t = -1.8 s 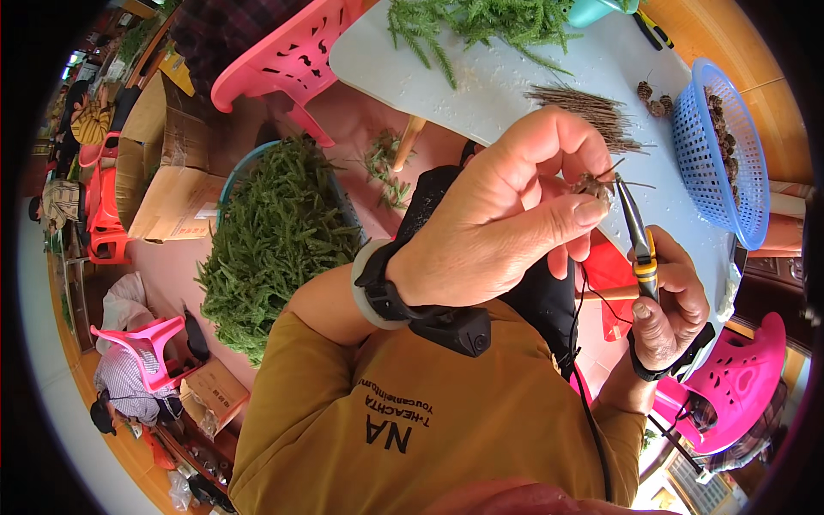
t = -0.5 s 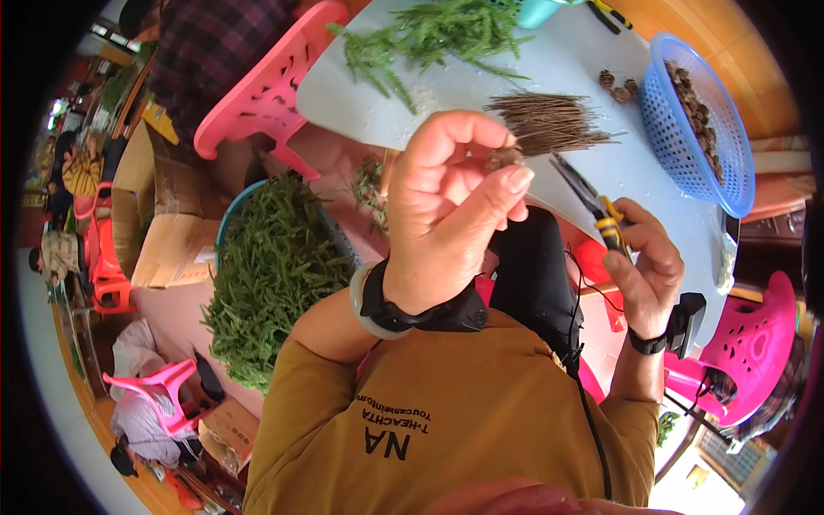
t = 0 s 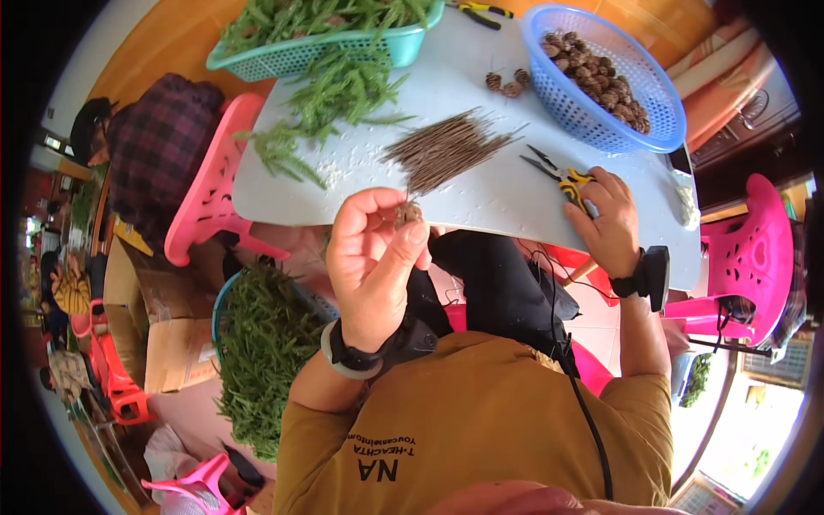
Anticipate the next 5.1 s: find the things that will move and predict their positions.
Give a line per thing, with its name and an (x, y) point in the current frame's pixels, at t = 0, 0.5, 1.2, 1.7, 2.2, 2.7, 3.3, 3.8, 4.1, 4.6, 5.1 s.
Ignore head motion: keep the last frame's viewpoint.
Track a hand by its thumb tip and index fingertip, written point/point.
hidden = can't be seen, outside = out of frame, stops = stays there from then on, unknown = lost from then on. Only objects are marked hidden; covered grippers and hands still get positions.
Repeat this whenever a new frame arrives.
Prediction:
yellow and black needle-nose pliers: (568, 185) (568, 181) (585, 183) stops
small pine cone with wire stem: (408, 215) (426, 181) (473, 82) (485, 75) stops
thin brown wire: hidden hidden hidden (464, 105) (440, 111) (436, 105) hidden hidden hidden hidden hidden
left hand: (419, 225)/(405, 194) (434, 191)/(419, 171) (475, 89)/(458, 78) (465, 123)/(450, 112) (453, 217)/(443, 215) (267, 147)/(249, 146) (257, 216)/(249, 214) (334, 231)/(329, 229) (431, 217)/(426, 217) (525, 214)/(523, 210) (605, 206)/(604, 198)
right hand: (576, 208)/(587, 196) (571, 211)/(583, 187) (575, 218)/(589, 190) (578, 223)/(593, 191) (461, 104)/(468, 93) (445, 106)/(450, 101) (440, 64)/(437, 59) (462, 230)/(445, 227) (628, 77)/(633, 65) (624, 127)/(628, 115) (629, 122)/(633, 112)

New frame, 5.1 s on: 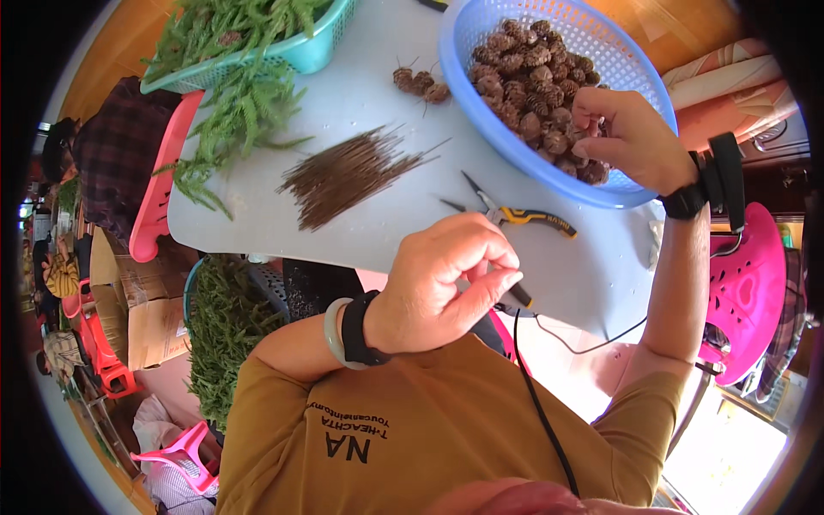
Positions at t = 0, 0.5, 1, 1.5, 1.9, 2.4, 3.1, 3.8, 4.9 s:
small brown pine cone: (586, 133) (627, 126) (489, 223) (338, 337) (360, 355) (385, 372) (392, 343) (395, 340) (391, 336)
thin brown wire: hidden hidden hidden hidden hidden hidden (421, 290) (436, 313) (423, 309)
left hand: (507, 271)/(504, 264) (577, 222)/(571, 146) (475, 272)/(477, 195) (345, 358)/(311, 294) (372, 376)/(344, 322) (380, 386)/(380, 348) (378, 358)/(389, 304) (388, 350)/(391, 319) (387, 345)/(380, 326)
right hand: (591, 142)/(599, 128) (643, 138)/(615, 94) (496, 263)/(505, 196) (407, 360)/(397, 331) (457, 336)/(437, 301) (465, 341)/(448, 311) (441, 339)/(442, 336) (438, 334)/(439, 332) (427, 340)/(431, 342)

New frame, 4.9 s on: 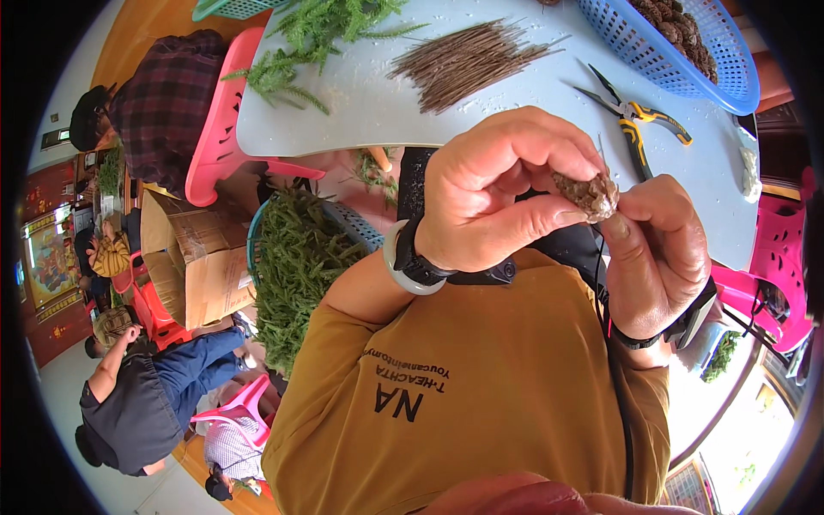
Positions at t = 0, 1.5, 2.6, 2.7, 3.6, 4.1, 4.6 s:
small brown pine cone: (588, 194) (547, 179) (519, 139) (520, 139) (514, 153) (512, 166) (515, 152)
thin brown wire: (606, 174) (571, 188) (542, 155) (543, 157) (542, 166) (546, 176) (548, 172)
left hand: (573, 214)/(586, 175) (548, 194)/(558, 150) (512, 150)/(510, 116) (509, 146)/(511, 115) (508, 157)/(502, 127) (519, 176)/(511, 138) (512, 171)/(498, 139)
right hand: (606, 214)/(619, 210) (570, 199)/(582, 194) (547, 195)/(556, 192) (545, 194)/(555, 192) (540, 186)/(546, 181) (545, 192)/(549, 183) (547, 192)/(548, 183)

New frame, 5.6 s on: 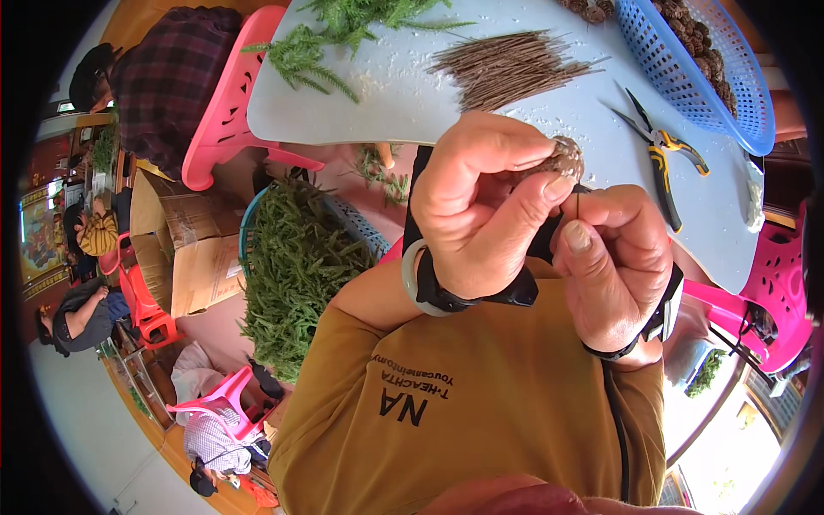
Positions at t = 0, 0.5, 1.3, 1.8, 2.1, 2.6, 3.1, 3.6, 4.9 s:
small brown pine cone: (560, 161) (559, 153) (561, 174) (579, 171) (574, 185) (578, 199) (580, 203) hidden hidden
thin brown wire: (577, 200) (566, 197) (575, 215) hidden hidden hidden (572, 266) (581, 274) (601, 234)
left hand: (554, 183)/(537, 149) (558, 174)/(537, 139) (542, 190)/(544, 175) (559, 190)/(580, 191) (549, 204)/(574, 209) (550, 225)/(566, 228) (558, 233)/(566, 225) (576, 234)/(587, 227) (576, 244)/(579, 238)
right hand: (572, 235)/(578, 219) (550, 229)/(563, 210) (558, 244)/(570, 225) (573, 249)/(583, 222) (563, 250)/(578, 229) (556, 260)/(579, 254) (568, 293)/(584, 249) (599, 267)/(594, 260) (596, 222)/(607, 199)

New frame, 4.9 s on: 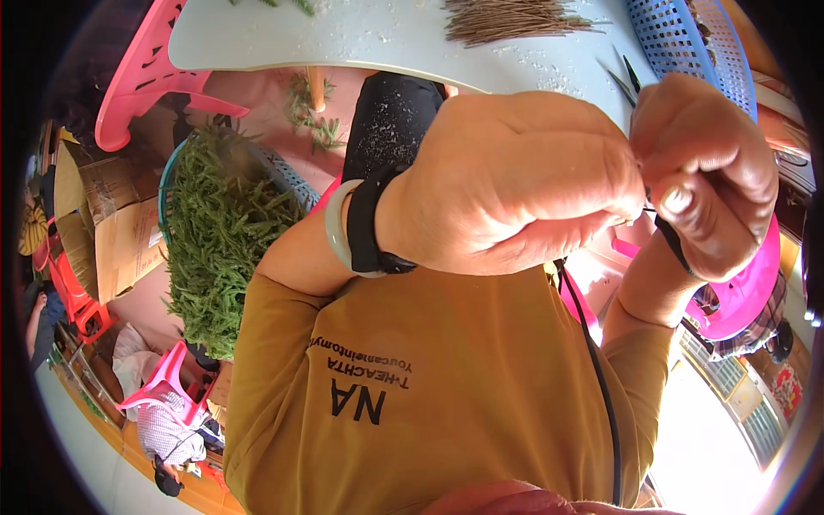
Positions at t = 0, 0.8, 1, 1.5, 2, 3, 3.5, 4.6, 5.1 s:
small brown pine cone: hidden (599, 186) (606, 180) (611, 204) (609, 206) (581, 127) (587, 128) (576, 133) (561, 123)
thin brown wire: (649, 210) (619, 164) (627, 150) (639, 194) (642, 204) (591, 151) hidden hidden hidden
left hand: (599, 211)/(617, 208) (580, 194)/(587, 188) (575, 182)/(592, 161) (591, 211)/(614, 182) (591, 207)/(606, 183) (558, 129)/(561, 88) (570, 127)/(583, 90) (593, 167)/(598, 103) (571, 161)/(567, 91)
right hand: (670, 202)/(661, 173) (651, 130)/(625, 145) (668, 129)/(632, 152) (675, 183)/(655, 181) (671, 216)/(658, 210) (571, 157)/(578, 171) (583, 168)/(599, 155) (597, 176)/(608, 170) (568, 176)/(582, 193)

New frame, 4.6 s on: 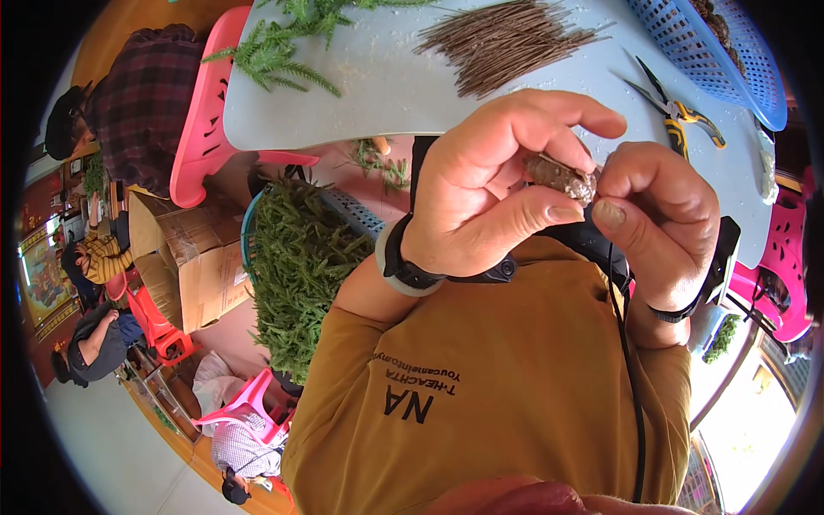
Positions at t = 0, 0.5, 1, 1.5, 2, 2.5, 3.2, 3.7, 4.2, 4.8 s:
small brown pine cone: (564, 179) (556, 168) (560, 164) (562, 180) (579, 220) (578, 207) (591, 200) (590, 185) (581, 181) (563, 160)
thin brown wire: hidden hidden hidden (580, 237) (592, 277) (609, 210) (618, 202) (619, 184) (596, 188) (570, 192)
left hand: (584, 210)/(583, 141) (573, 202)/(556, 134) (576, 193)/(548, 141) (569, 211)/(564, 150) (568, 259)/(579, 196) (575, 226)/(579, 178) (572, 184)/(588, 162) (579, 184)/(607, 157) (570, 193)/(584, 155) (554, 170)/(550, 126)
right hand: (605, 210)/(617, 201) (578, 214)/(597, 227) (565, 219)/(594, 238) (617, 232)/(625, 230) (658, 199)/(601, 168) (626, 188)/(624, 174) (639, 179)/(635, 169) (646, 170)/(632, 167) (630, 162)/(623, 162) (600, 182)/(604, 194)

